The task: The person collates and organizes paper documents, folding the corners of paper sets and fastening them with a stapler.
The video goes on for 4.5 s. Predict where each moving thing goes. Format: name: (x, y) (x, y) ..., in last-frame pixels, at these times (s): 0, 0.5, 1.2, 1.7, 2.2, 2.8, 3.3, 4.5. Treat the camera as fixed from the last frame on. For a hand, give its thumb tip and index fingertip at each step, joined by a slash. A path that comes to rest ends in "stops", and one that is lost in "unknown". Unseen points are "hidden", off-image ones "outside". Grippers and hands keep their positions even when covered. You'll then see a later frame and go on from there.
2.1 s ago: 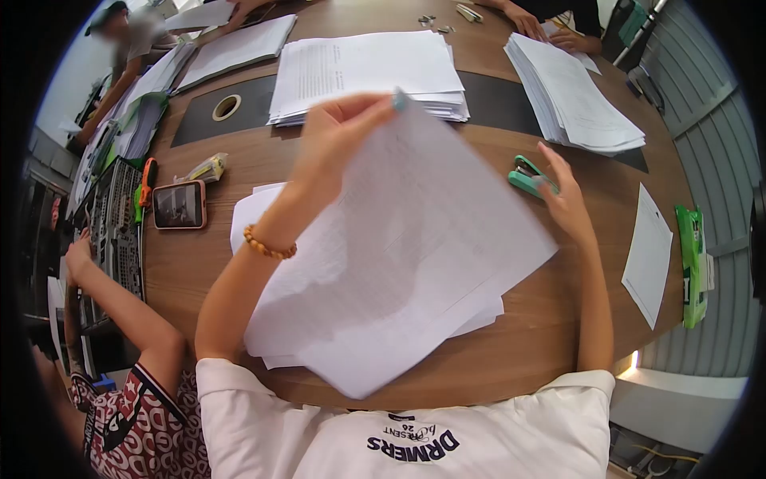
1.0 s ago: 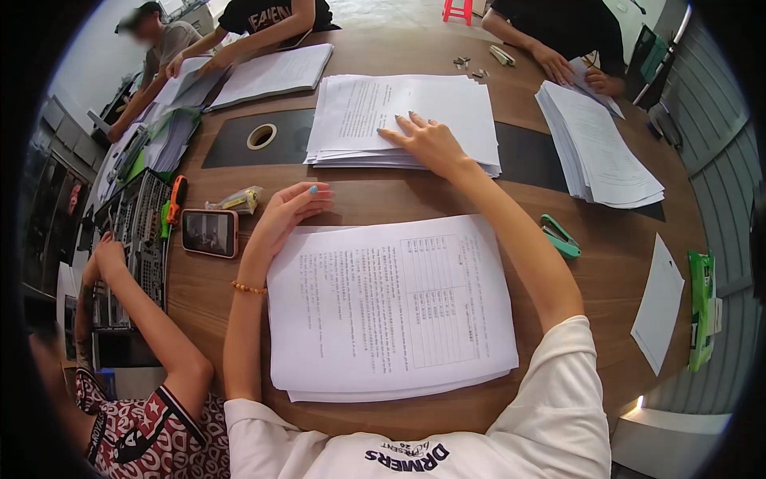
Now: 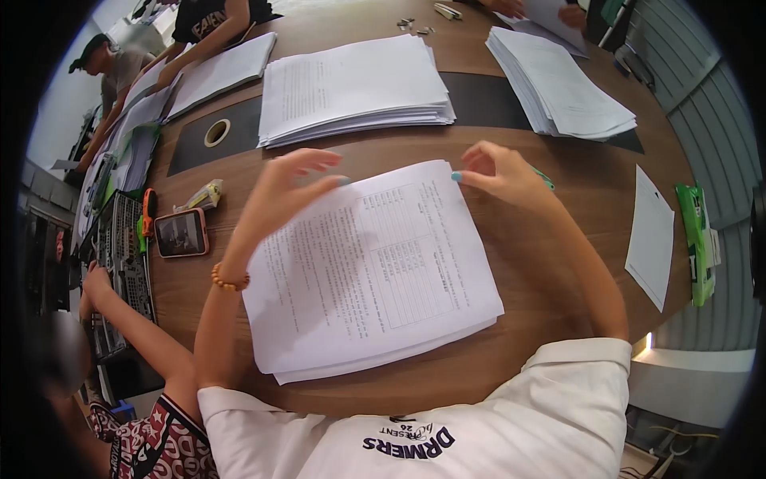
left hand: (335, 182)/(339, 161) (412, 206)/(416, 169) (400, 216)/(402, 206) (398, 232)/(395, 228) (389, 225)/(381, 220) (370, 230)/(366, 234) (369, 231)/(365, 235) (362, 224)/(392, 197)
right hand: (457, 173)/(462, 158) (462, 198)/(465, 191) (467, 227)/(463, 223) (447, 200)/(442, 170) (460, 183)/(450, 145) (446, 203)/(443, 177) (449, 197)/(445, 175) (441, 218)/(443, 214)

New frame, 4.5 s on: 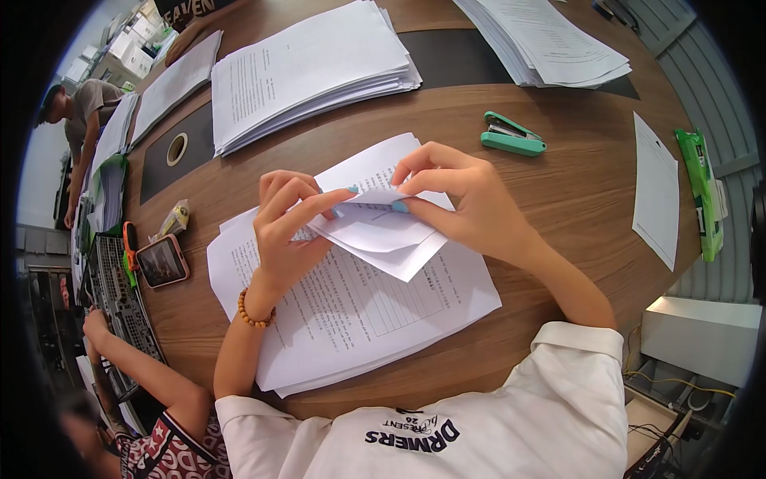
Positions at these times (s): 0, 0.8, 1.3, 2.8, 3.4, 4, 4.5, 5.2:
bundle of loose printed sheets: (357, 266) (355, 267) (354, 266) (355, 265) (355, 266) (355, 265) (335, 288) (355, 200)
left hand: (325, 226)/(348, 193) (327, 219)/(337, 207) (339, 226)/(342, 219) (351, 233)/(336, 238) (333, 238)/(328, 247) (332, 239)/(327, 248) (346, 255)/(344, 251) (211, 245)/(201, 205)
right hand: (411, 209)/(411, 205) (406, 210)/(417, 203) (410, 182)/(408, 179) (412, 172)/(404, 133) (424, 163)/(412, 137) (415, 167)/(406, 133) (426, 321)/(413, 302) (489, 156)/(490, 130)

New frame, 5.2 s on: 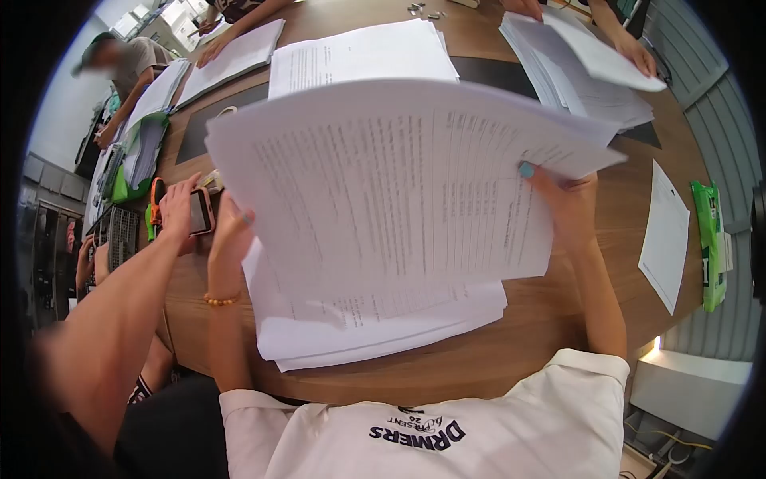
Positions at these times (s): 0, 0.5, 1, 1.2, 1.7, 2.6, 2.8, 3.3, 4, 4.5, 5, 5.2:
bundle of loose printed sheets: (401, 192) (399, 148) (393, 121) (399, 158) (396, 200) (398, 211) (393, 184) (400, 196) (444, 295) (387, 177) (395, 179) (379, 169)
left hand: (253, 208)/(248, 171) (241, 221)/(217, 176) (276, 232)/(267, 209) (279, 252)/(263, 229) (289, 292)/(268, 259) (265, 273)/(235, 247) (277, 269)/(256, 249) (278, 284)/(254, 252) (289, 279)/(276, 246) (265, 274)/(236, 246) (247, 260)/(211, 229) (251, 262)/(208, 234)
right hand: (521, 174)/(524, 152) (528, 169)/(537, 139) (512, 212)/(526, 172) (527, 203)/(538, 168) (506, 248)/(503, 200) (514, 223)/(513, 190) (515, 218)/(513, 184) (519, 234)/(522, 174) (518, 249)/(504, 232) (518, 216)/(518, 199) (520, 202)/(515, 178) (501, 210)/(504, 169)

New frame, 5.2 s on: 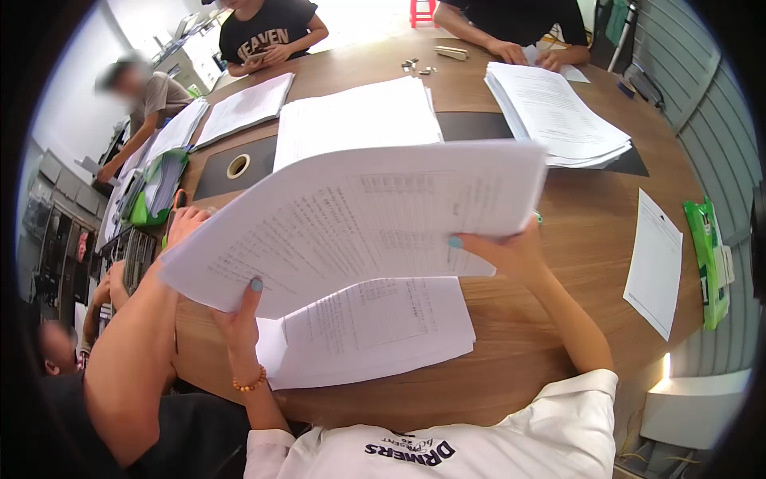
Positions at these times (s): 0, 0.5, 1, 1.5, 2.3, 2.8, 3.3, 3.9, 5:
bundle of loose printed sheets: (357, 219) (356, 226) (357, 216) (356, 198) (364, 201) (358, 194) (359, 193) (353, 195) (378, 270)
left hand: (254, 290)/(219, 264) (261, 270)/(239, 252) (285, 276)/(270, 253) (285, 265)/(277, 245) (281, 255)/(272, 240) (278, 249)/(274, 234) (280, 246)/(275, 232) (254, 260)/(242, 246) (246, 252)/(249, 233)
right hand: (456, 251)/(458, 215) (460, 245)/(460, 213) (476, 234)/(479, 207) (478, 230)/(483, 194) (465, 219)/(471, 194) (457, 210)/(460, 188) (458, 209)/(460, 187) (442, 222)/(443, 194) (443, 251)/(438, 231)

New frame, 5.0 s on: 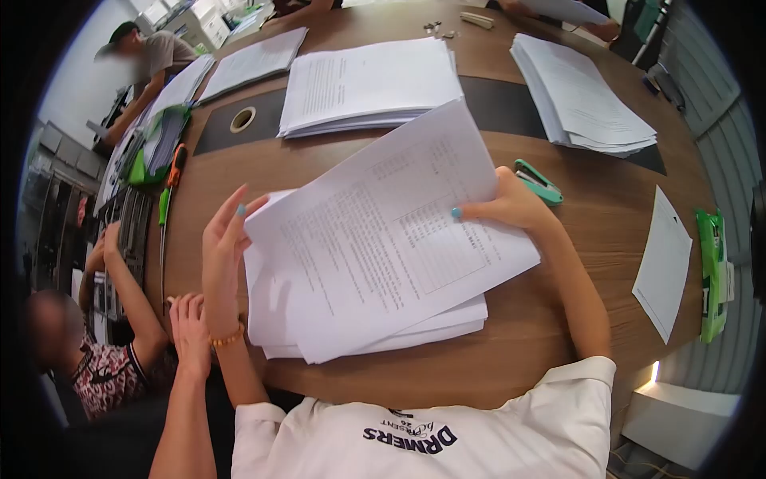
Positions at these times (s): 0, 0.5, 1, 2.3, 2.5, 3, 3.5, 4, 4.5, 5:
bundle of loose printed sheets: (389, 234) (391, 237) (400, 246) (397, 244) (405, 230) (391, 232) (384, 220) (402, 205) (407, 210) (412, 205)
left hand: (245, 208)/(250, 188) (371, 164)/(369, 129) (388, 184)/(391, 155) (387, 130)/(390, 128) (393, 130)/(396, 128) (386, 107)/(381, 109) (379, 97)/(372, 98) (369, 99)/(363, 106) (359, 96)/(368, 98) (386, 119)/(392, 107)
right hand: (460, 219)/(456, 197) (457, 219)/(454, 205) (464, 170)/(463, 160) (518, 222)/(516, 202) (452, 143)/(463, 134) (458, 214)/(459, 201) (356, 223)/(350, 209) (463, 108)/(462, 101) (489, 134)/(489, 124) (463, 103)/(469, 69)

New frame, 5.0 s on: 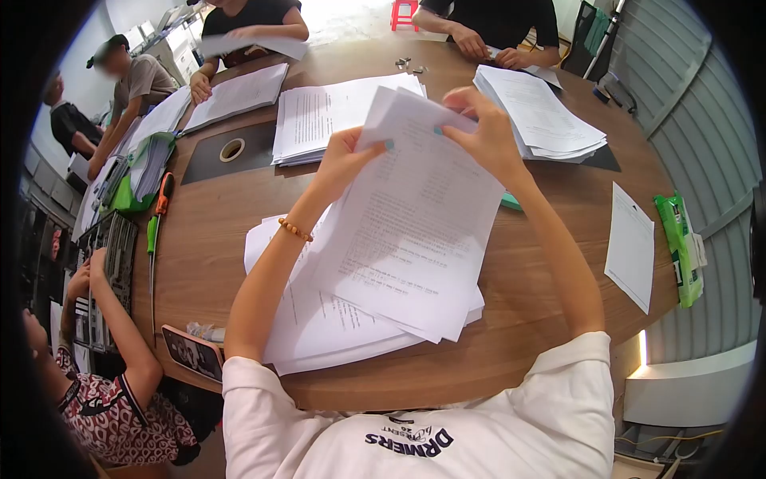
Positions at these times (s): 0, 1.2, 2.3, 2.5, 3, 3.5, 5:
bundle of loose printed sheets: (409, 216) (382, 116) (403, 113) (419, 111) (423, 114) (433, 161) (349, 97)
smartphone in pink case: (193, 353) (193, 353) (195, 357) (195, 359) (197, 361) (210, 360) (173, 368)
left hand: (384, 143)/(387, 134) (326, 167)/(332, 154) (171, 356)/(173, 322) (167, 355)/(172, 323) (170, 359)/(175, 327) (183, 367)/(190, 327) (271, 181)/(274, 160)
right hand: (446, 128)/(451, 100) (438, 158)/(439, 146) (453, 184)/(460, 155) (460, 186)/(468, 156) (460, 179)/(462, 164) (475, 169)/(479, 150) (438, 192)/(434, 172)

